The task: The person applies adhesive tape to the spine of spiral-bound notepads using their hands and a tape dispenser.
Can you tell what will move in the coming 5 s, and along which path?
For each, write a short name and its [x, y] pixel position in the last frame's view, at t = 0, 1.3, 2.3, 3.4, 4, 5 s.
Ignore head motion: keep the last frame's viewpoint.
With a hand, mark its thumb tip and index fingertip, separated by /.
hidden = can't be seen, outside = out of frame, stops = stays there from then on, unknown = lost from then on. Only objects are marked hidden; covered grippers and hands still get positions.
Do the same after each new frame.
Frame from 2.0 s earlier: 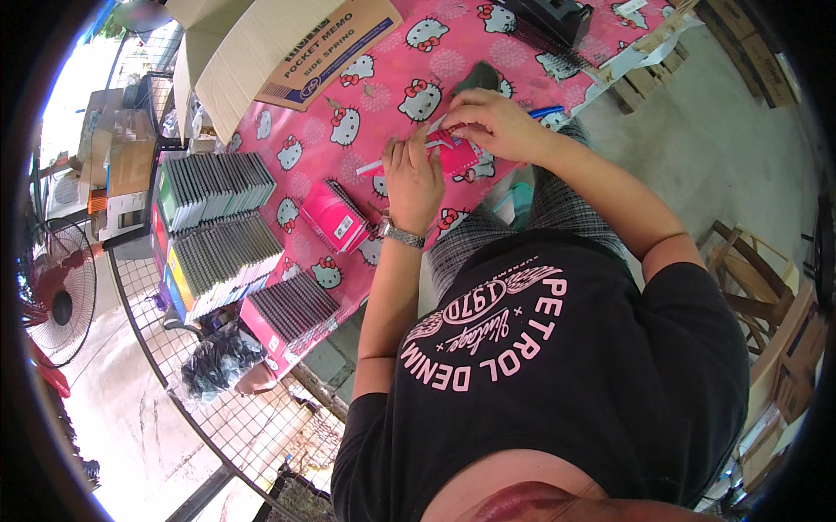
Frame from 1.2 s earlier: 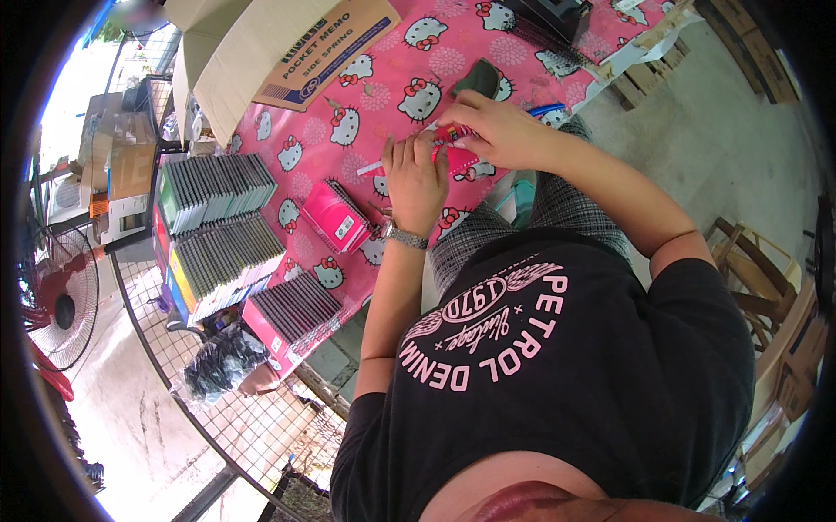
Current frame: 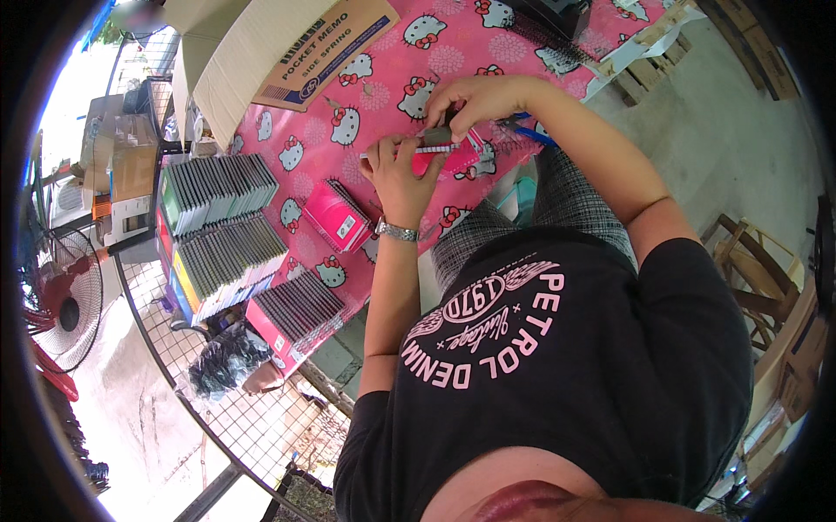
dark green rubber pad: [439, 134] [409, 124] [411, 137] [477, 82] stops
blue-handled cutting pliers: [525, 128] [525, 128] [525, 128] [455, 170] [420, 187] [493, 130]
pink pocket notepad: [418, 154] [420, 148] [426, 157] [416, 149] [421, 145] [324, 195]
left hand: [438, 157]/[417, 146] [404, 154]/[391, 147] [417, 162]/[394, 147] [393, 159]/[384, 158] [383, 171]/[381, 161] [325, 219]/[321, 214]
right hand: [462, 138]/[427, 136] [428, 129]/[398, 127] [427, 148]/[401, 143] [468, 183]/[454, 138] [435, 198]/[415, 160] [494, 145]/[484, 117]

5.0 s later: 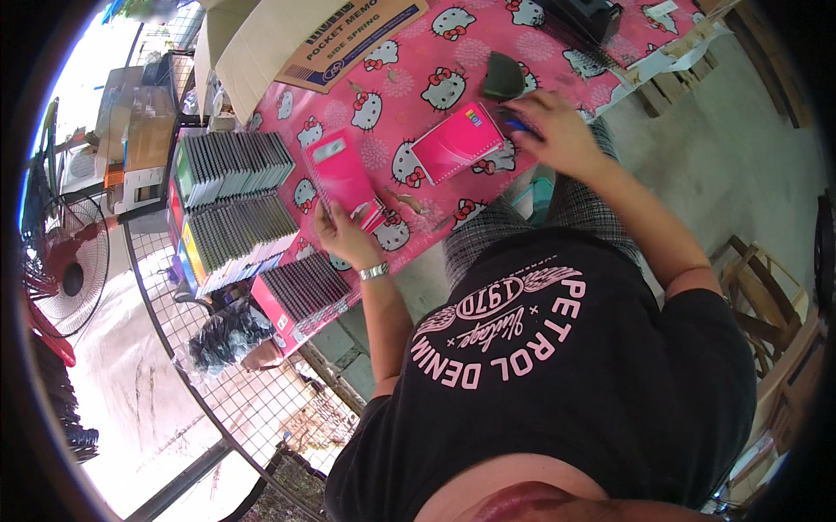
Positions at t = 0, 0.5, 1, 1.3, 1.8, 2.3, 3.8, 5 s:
blue-handled cutting pliers: [517, 124] [551, 125] stops
pink pocket notepad: [340, 174] [346, 203] stops
pink pocket notepad: [457, 142] [457, 142] [473, 137] [476, 139] [479, 140] [467, 139] [470, 147] [446, 157]
left hand: [338, 199]/[334, 193] [433, 173]/[423, 153] [463, 160]/[469, 144] [457, 160]/[464, 143] [451, 155]/[460, 135] [433, 161]/[438, 144] [452, 144]/[450, 129] [450, 156]/[445, 146]
right hand: [516, 140]/[508, 110] [556, 39]/[557, 31] [540, 44]/[532, 33] [529, 69]/[519, 58] [514, 95]/[508, 84] [475, 123]/[460, 105] [488, 125]/[468, 118] [467, 134]/[455, 112]

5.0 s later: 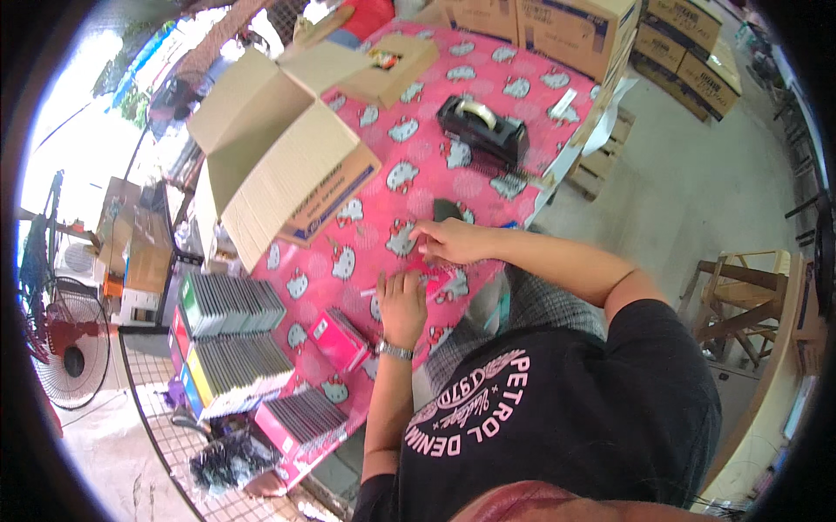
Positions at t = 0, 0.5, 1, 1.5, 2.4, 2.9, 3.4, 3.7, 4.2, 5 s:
dark green rubber pad: [447, 210] [438, 255] [441, 259] [434, 254] [452, 209] stops
blue-handled cutting pliers: [507, 226] [507, 226] [507, 226] [507, 226] [495, 252] [419, 288] [403, 287] [417, 303] [492, 251] [492, 251]
pink pocket notepad: [415, 282] [416, 276] [422, 279] [424, 271] [423, 268] [410, 256] [406, 250] [399, 246] [341, 337] [343, 329]
left hand: [422, 285]/[417, 277] [437, 279]/[421, 269] [435, 279]/[417, 267] [411, 278]/[397, 268] [386, 275]/[384, 270] [395, 273]/[386, 270] [391, 280]/[384, 271] [390, 286]/[383, 277] [320, 313]/[313, 303] [440, 286]/[438, 272]
right hand: [433, 264]/[422, 247] [442, 266]/[433, 261] [440, 265]/[428, 262] [423, 263]/[419, 259] [494, 257]/[494, 229] [431, 293]/[423, 265] [419, 293]/[408, 266] [413, 301]/[411, 296] [485, 210]/[481, 190] [470, 214]/[461, 203]

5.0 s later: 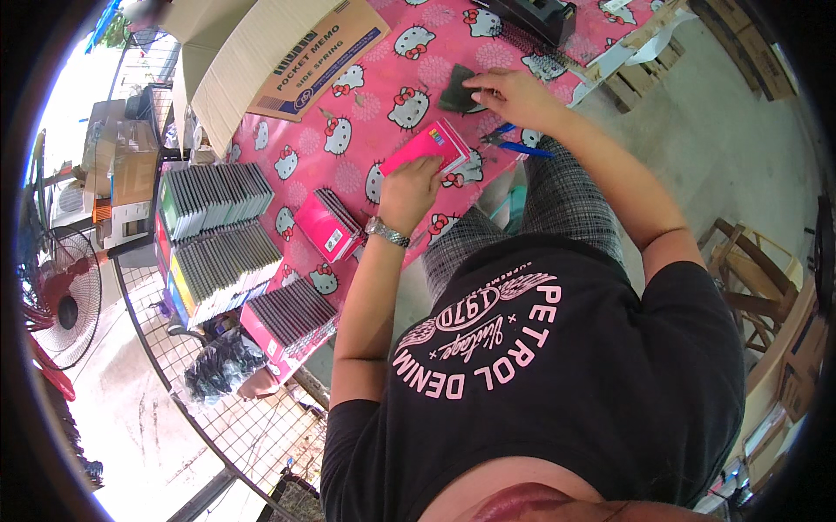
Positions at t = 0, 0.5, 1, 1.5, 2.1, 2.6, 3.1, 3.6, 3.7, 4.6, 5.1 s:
dark green rubber pad: [458, 90] [458, 90] [458, 90] [458, 90] [458, 90] [458, 90] [458, 90] [443, 134] [447, 133] [426, 136] [407, 141]
left hand: [441, 176]/[439, 159] [425, 168]/[424, 154] [411, 172]/[399, 164] [416, 161]/[412, 143] [431, 159]/[424, 147] [430, 161]/[425, 149] [437, 167]/[430, 150] [429, 168]/[413, 155] [433, 171]/[416, 156] [407, 170]/[395, 152] [405, 167]/[393, 153]
right hand: [481, 95]/[471, 82] [469, 147]/[459, 130] [442, 131]/[429, 114] [455, 139]/[451, 113] [453, 145]/[438, 135] [456, 144]/[442, 138] [452, 160]/[440, 137] [456, 133]/[431, 129] [457, 147]/[434, 146] [441, 141]/[415, 138] [427, 139]/[404, 143]

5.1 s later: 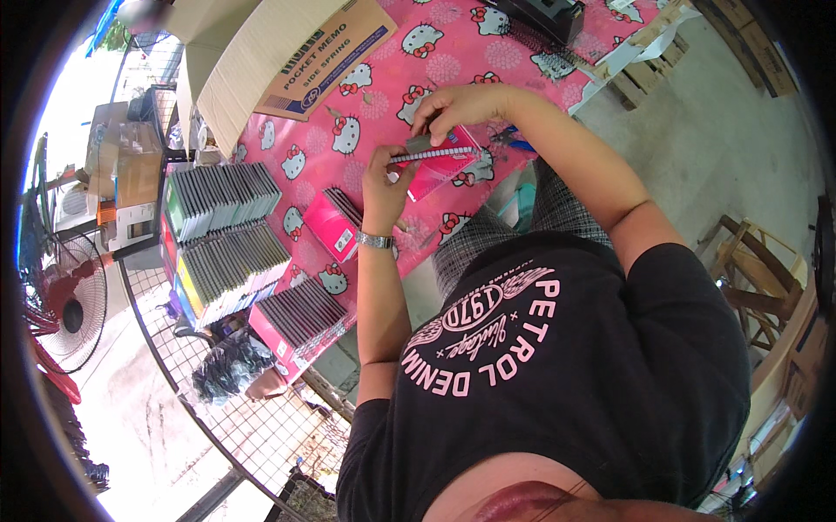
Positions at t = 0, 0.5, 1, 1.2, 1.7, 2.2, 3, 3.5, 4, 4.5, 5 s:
dark green rubber pad: [419, 141] [477, 102] [478, 100] [478, 100] [478, 100] [478, 100] [478, 100] [478, 100] [478, 100] [478, 100] [455, 137]
blue-handled cutting pliers: [513, 140] [513, 140] [437, 183] [419, 185] [505, 138] [535, 127] stops
pink pocket notepad: [430, 155] [426, 138] [423, 140] [421, 137] [325, 225] [335, 228] stops
pink pocket notepad: hidden [438, 160] [438, 160] [438, 160] [438, 160] [438, 160] [423, 158] [423, 158] [423, 167] stops
left hand: [415, 166]/[403, 153] [397, 162]/[391, 154] [398, 166]/[393, 158] [398, 171]/[391, 160] [317, 245]/[312, 241] [399, 197]/[387, 183] [424, 163]/[423, 147] [436, 160]/[429, 149] [438, 166]/[429, 154] [445, 168]/[436, 151] [448, 172]/[426, 161]
right hand: [439, 139]/[414, 143] [491, 122]/[483, 82] [457, 200]/[436, 155] [438, 201]/[419, 166] [516, 145]/[507, 115] [532, 48]/[528, 36] [484, 136]/[470, 119] [460, 146]/[446, 135] [461, 157]/[445, 147] [454, 148]/[450, 131] [470, 130]/[449, 133]

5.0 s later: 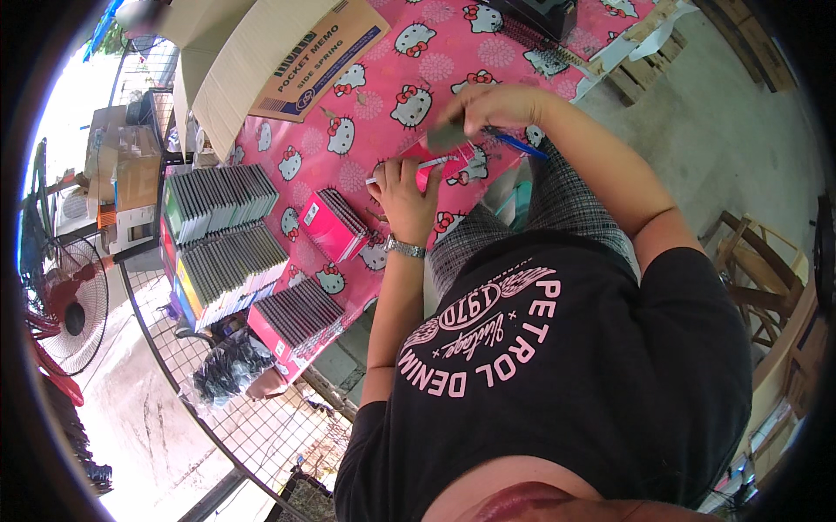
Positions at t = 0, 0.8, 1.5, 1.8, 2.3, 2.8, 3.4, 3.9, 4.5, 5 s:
dark green rubber pad: [445, 136] [437, 139] [454, 95] [459, 90] stops
blue-handled cutting pliers: [515, 141] [515, 141] [515, 141] [500, 141] [403, 189] [476, 142] [510, 134] stops
pink pocket notepad: [418, 167] [423, 166] [418, 152] [413, 150] [412, 144] [339, 189] [327, 230] stops
pink pocket notepad: hidden hidden hidden [426, 160] [426, 160] [426, 160] [426, 160] [412, 155] [411, 150] [426, 146]
left hand: [441, 171]/[419, 160] [434, 170]/[412, 157] [398, 167]/[388, 161] [389, 170]/[381, 165] [387, 175]/[381, 165] [320, 200]/[316, 190] [437, 181]/[428, 161] [417, 159]/[413, 144] [427, 148]/[414, 137] [439, 152]/[432, 137]
right hand: [461, 129]/[441, 132] [449, 139]/[431, 143] [459, 110]/[446, 79] [516, 158]/[506, 120] [427, 202]/[406, 168] [486, 160]/[472, 127] [519, 49]/[516, 38] [473, 98]/[453, 87] [460, 129]/[446, 124] [456, 143]/[448, 127]

